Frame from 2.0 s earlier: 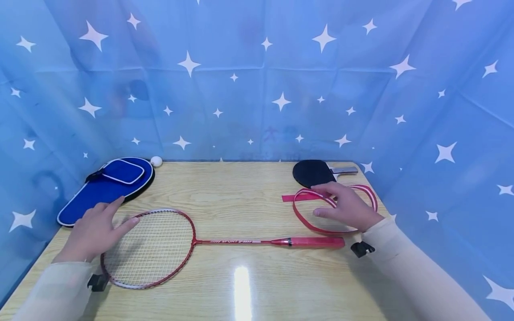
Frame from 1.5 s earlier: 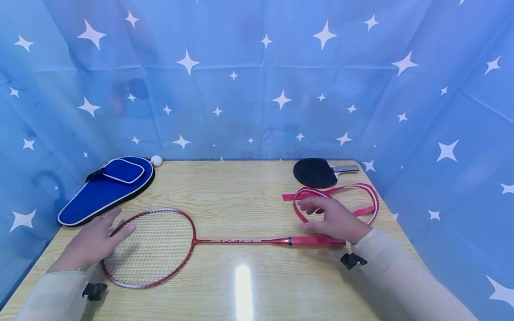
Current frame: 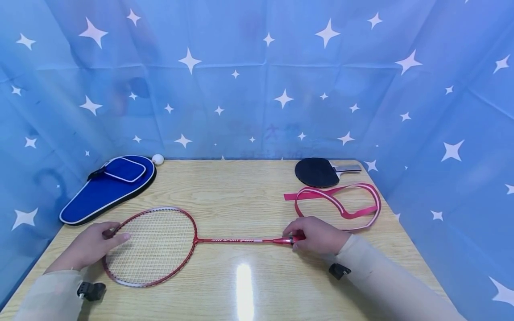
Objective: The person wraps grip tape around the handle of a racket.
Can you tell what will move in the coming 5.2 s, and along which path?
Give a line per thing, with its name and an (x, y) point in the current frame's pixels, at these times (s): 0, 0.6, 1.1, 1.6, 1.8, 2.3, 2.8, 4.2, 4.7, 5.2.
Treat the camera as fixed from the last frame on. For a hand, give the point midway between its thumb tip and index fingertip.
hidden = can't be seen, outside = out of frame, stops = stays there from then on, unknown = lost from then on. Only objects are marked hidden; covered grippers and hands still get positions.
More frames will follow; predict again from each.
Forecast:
red badminton racket: (198, 240) (200, 237) (201, 226) (203, 214) (203, 206) (202, 184) (199, 172) (212, 150) (218, 138) (219, 132)
left hand: (129, 229) (125, 226) (121, 210) (118, 195) (117, 188) (116, 177) (125, 173) (158, 135) (187, 141) (226, 160)
right hand: (295, 244) (298, 240) (299, 234) (300, 233) (299, 231) (294, 226) (289, 227) (273, 239) (265, 233) (261, 231)

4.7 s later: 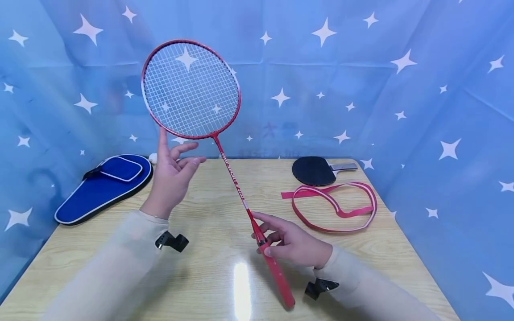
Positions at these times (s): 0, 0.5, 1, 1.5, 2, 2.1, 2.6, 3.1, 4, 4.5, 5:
red badminton racket: (215, 136) (217, 131) (220, 128) (231, 124) (242, 119) stops
left hand: (185, 140) (223, 159) (238, 165) (244, 160) (251, 169) (251, 172) (252, 181) (253, 189) (252, 194) stops
right hand: (263, 231) (258, 229) (255, 230) (252, 225) (254, 214) (253, 214) (252, 216) (252, 216) (251, 217) (254, 214) (297, 185)

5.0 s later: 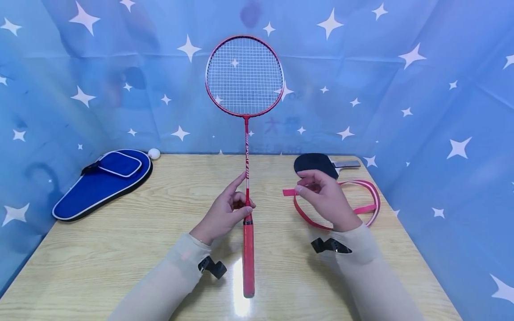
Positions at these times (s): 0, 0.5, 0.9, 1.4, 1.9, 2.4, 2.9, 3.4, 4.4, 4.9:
red grip tape strip: (337, 202) (337, 202) (337, 202) (337, 202) (336, 203) (331, 193) (324, 192) (322, 197) (309, 200) (308, 202)
right hand: (302, 181) (336, 176) (357, 189) (366, 207) (366, 205) (361, 181) (358, 179) (346, 183) (322, 184) (315, 185)

